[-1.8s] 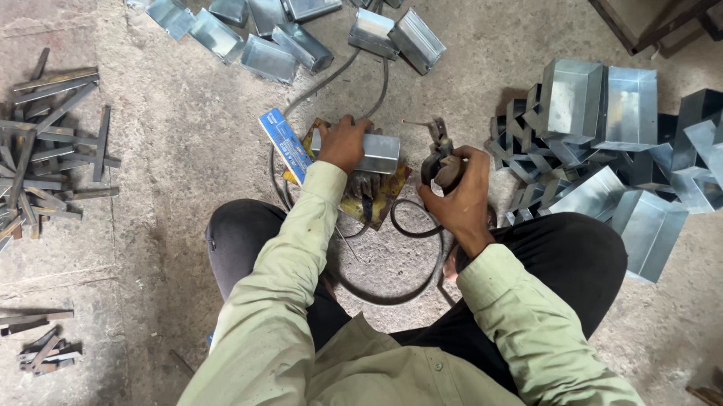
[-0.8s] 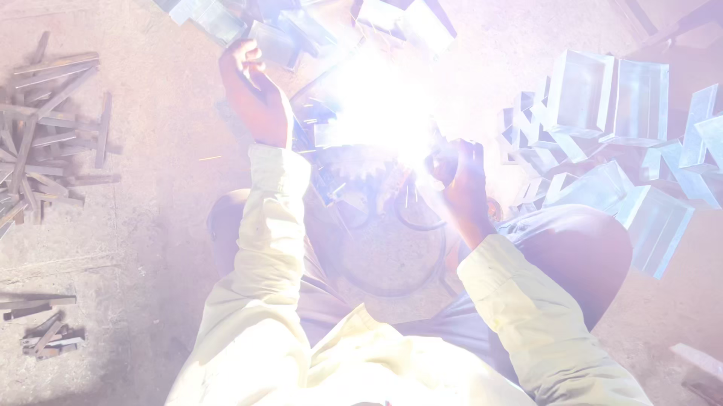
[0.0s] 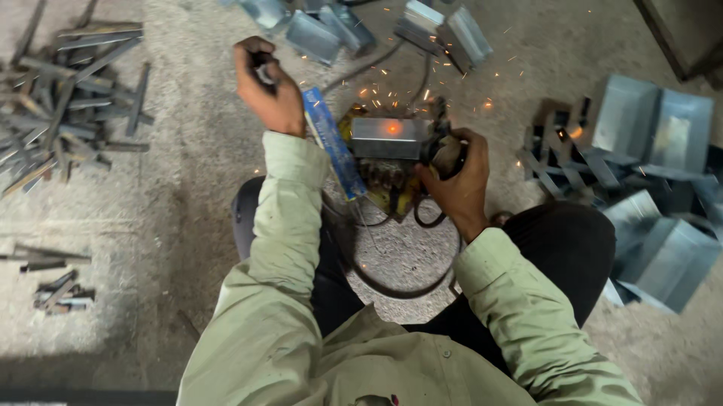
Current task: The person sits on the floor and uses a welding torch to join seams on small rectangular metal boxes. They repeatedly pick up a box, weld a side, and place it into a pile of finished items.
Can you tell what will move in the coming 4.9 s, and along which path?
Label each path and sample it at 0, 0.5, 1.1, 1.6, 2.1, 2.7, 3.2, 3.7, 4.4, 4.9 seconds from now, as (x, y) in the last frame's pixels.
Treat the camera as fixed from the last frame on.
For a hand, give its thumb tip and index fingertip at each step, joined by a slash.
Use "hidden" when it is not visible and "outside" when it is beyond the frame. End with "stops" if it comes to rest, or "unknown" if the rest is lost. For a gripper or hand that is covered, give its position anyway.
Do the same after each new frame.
welding electrode holder: (442, 147) (391, 157) (395, 154) (434, 137) (523, 139) (625, 142) (691, 135) (626, 176) (468, 139) (469, 131)
small galvanized metal box: (390, 138) (390, 138) (390, 138) (390, 138) (408, 149) hidden hidden hidden hidden hidden
small galvanized metal box: (671, 265) (671, 265) (671, 265) (671, 265) (671, 265) (671, 265) (674, 220) (623, 111) (398, 119) (394, 112)
left hand: (270, 65)/(267, 46) (258, 60)/(237, 50) (258, 55)/(237, 45) (299, 58)/(288, 42) (401, 157)/(411, 136) (549, 99)/(576, 79) (619, 229)/(642, 228) (571, 147)/(592, 119) (395, 131)/(407, 98) (379, 60)/(370, 34)
right hand: (420, 165)/(455, 131) (382, 180)/(400, 141) (382, 171)/(400, 142) (412, 155)/(450, 124) (493, 152)/(548, 127) (587, 151)/(648, 139) (638, 145)/outside (672, 173)/(636, 161) (446, 155)/(485, 118) (450, 154)/(487, 115)

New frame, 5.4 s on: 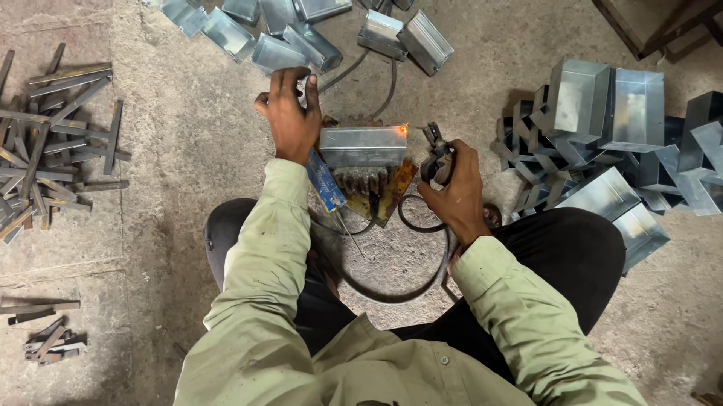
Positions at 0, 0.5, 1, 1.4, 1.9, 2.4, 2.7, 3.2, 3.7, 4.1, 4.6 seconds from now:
welding electrode holder: (438, 158) (436, 160) (454, 163) (439, 163) (439, 160) (450, 151) (436, 153) (351, 170) (351, 164) (350, 166) (403, 143)
left hand: (314, 78)/(309, 73) (314, 79)/(310, 75) (313, 82)/(309, 76) (316, 80)/(311, 76) (312, 76)/(307, 71) (308, 76)/(307, 72) (298, 81)/(297, 74) (209, 81)/(203, 75) (211, 87)/(205, 86) (215, 87)/(207, 86) (306, 105)/(294, 90)
right hand: (424, 181)/(451, 142) (423, 184)/(450, 143) (444, 168)/(468, 143) (426, 186)/(450, 146) (423, 181)/(450, 143) (430, 178)/(462, 137) (416, 177)/(447, 139) (345, 195)/(352, 149) (346, 192)/(353, 147) (346, 192)/(352, 148) (386, 168)/(414, 130)

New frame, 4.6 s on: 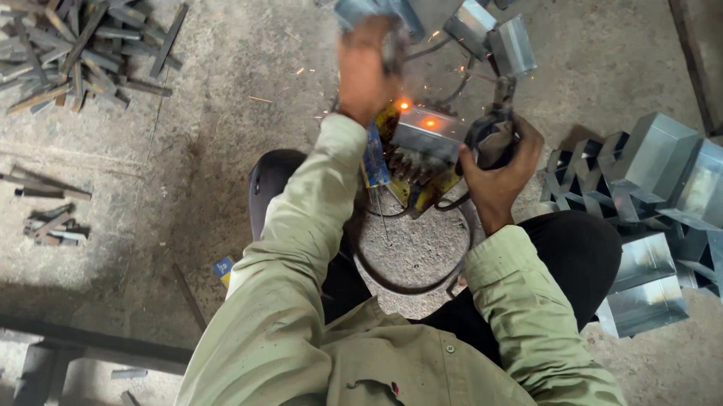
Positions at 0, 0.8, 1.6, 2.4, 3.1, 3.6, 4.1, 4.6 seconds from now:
welding electrode holder: (495, 129) (575, 165) (533, 155) (531, 157) (532, 156) (552, 153) (480, 130) (446, 123)
small galvanized metal box: (430, 133) (435, 133) (451, 108) (446, 106) (448, 104) (449, 104) (449, 107) (450, 113)
left hand: (400, 55)/(394, 35) (434, 160)/(442, 146) (446, 118)/(450, 106) (435, 143)/(431, 142) (445, 136)/(431, 136) (446, 148)/(439, 144) (462, 155)/(471, 137) (428, 147)/(452, 151)
right hand: (463, 148)/(514, 119) (539, 175)/(606, 154) (506, 173)/(557, 145) (509, 176)/(551, 144) (507, 176)/(551, 144) (522, 170)/(574, 143) (457, 153)/(496, 113) (428, 146)/(457, 107)

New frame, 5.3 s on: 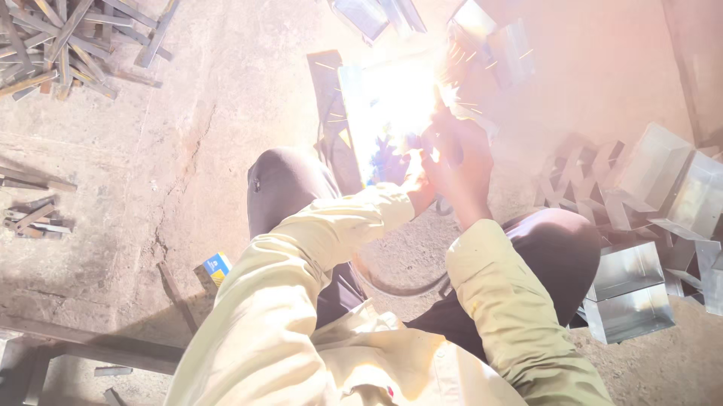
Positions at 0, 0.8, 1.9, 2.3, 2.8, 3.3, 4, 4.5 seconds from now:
welding electrode holder: (444, 133) (546, 141) (621, 209) (676, 193) (644, 207) (535, 174) (504, 151) (504, 151)
small galvanized metal box: (625, 270) (625, 270) (625, 270) (625, 245) (575, 188) (446, 131) (432, 114) (434, 114)
left hand: (434, 166)/(442, 164) (454, 160)/(461, 143) (511, 84)/(512, 82) (585, 239)/(584, 222) (541, 185)/(564, 160) (401, 147)/(425, 114) (414, 160)/(409, 148) (417, 159)/(410, 154)
right hand: (425, 153)/(443, 123) (560, 134)/(555, 125) (639, 210)/(629, 192) (644, 204)/(697, 190) (642, 208)/(672, 193) (504, 186)/(560, 164) (481, 169)/(522, 138) (482, 163)/(523, 135)

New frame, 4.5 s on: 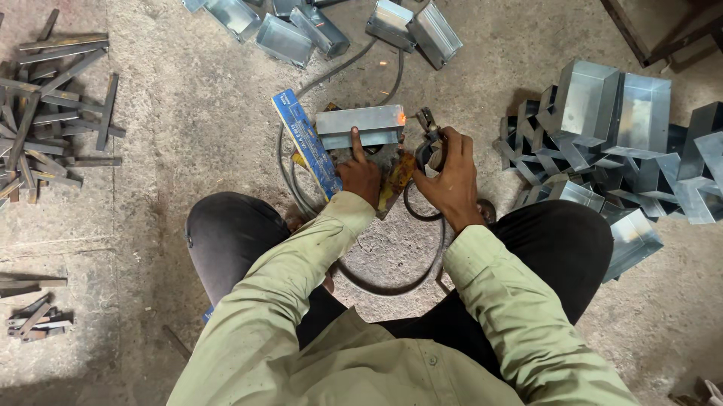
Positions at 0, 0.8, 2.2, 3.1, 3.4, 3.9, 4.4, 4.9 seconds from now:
welding electrode holder: (430, 147) (431, 143) (374, 144) (400, 130) (427, 126) (431, 129) (418, 130) (414, 122)
small galvanized metal box: (360, 126) (358, 123) (363, 136) (357, 136) (341, 109) (343, 119) (334, 117) (334, 117)
left hand: (367, 170)/(360, 167) (370, 176)/(369, 164) (402, 173)/(392, 149) (375, 139)/(378, 121) (349, 122)/(349, 106) (332, 125)/(325, 106) (398, 174)/(404, 135) (498, 386)/(535, 338)
right hand: (414, 165)/(443, 127) (415, 166)/(432, 124) (362, 167)/(383, 129) (385, 151)/(414, 114) (408, 145)/(441, 109) (412, 147)/(448, 112) (396, 147)/(433, 113) (394, 139)/(431, 108)

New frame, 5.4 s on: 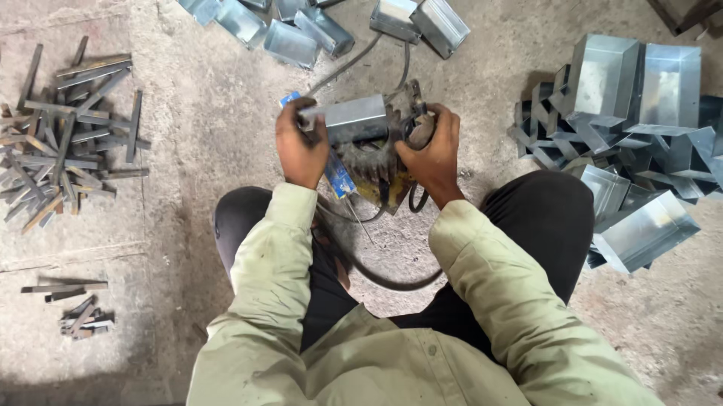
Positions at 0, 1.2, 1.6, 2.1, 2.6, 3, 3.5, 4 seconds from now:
welding electrode holder: (417, 122) (415, 120) (415, 118) (415, 119) (413, 119) (433, 119) (460, 118) (492, 126)
small galvanized metal box: (348, 118) (348, 118) (348, 118) (348, 118) (348, 118) (357, 115) (365, 113) (347, 96)
left hand: (321, 107)/(311, 88) (320, 110)/(313, 89) (324, 109)/(314, 89) (323, 111)/(316, 91) (324, 113)/(316, 91) (324, 110)/(316, 88) (362, 130)/(360, 88) (335, 112)/(333, 84)
right hand: (401, 142)/(430, 105) (401, 139)/(410, 109) (400, 141)/(427, 102) (403, 138)/(428, 103) (402, 140)/(425, 104) (404, 133)/(425, 101) (436, 134)/(474, 100) (468, 143)/(514, 109)

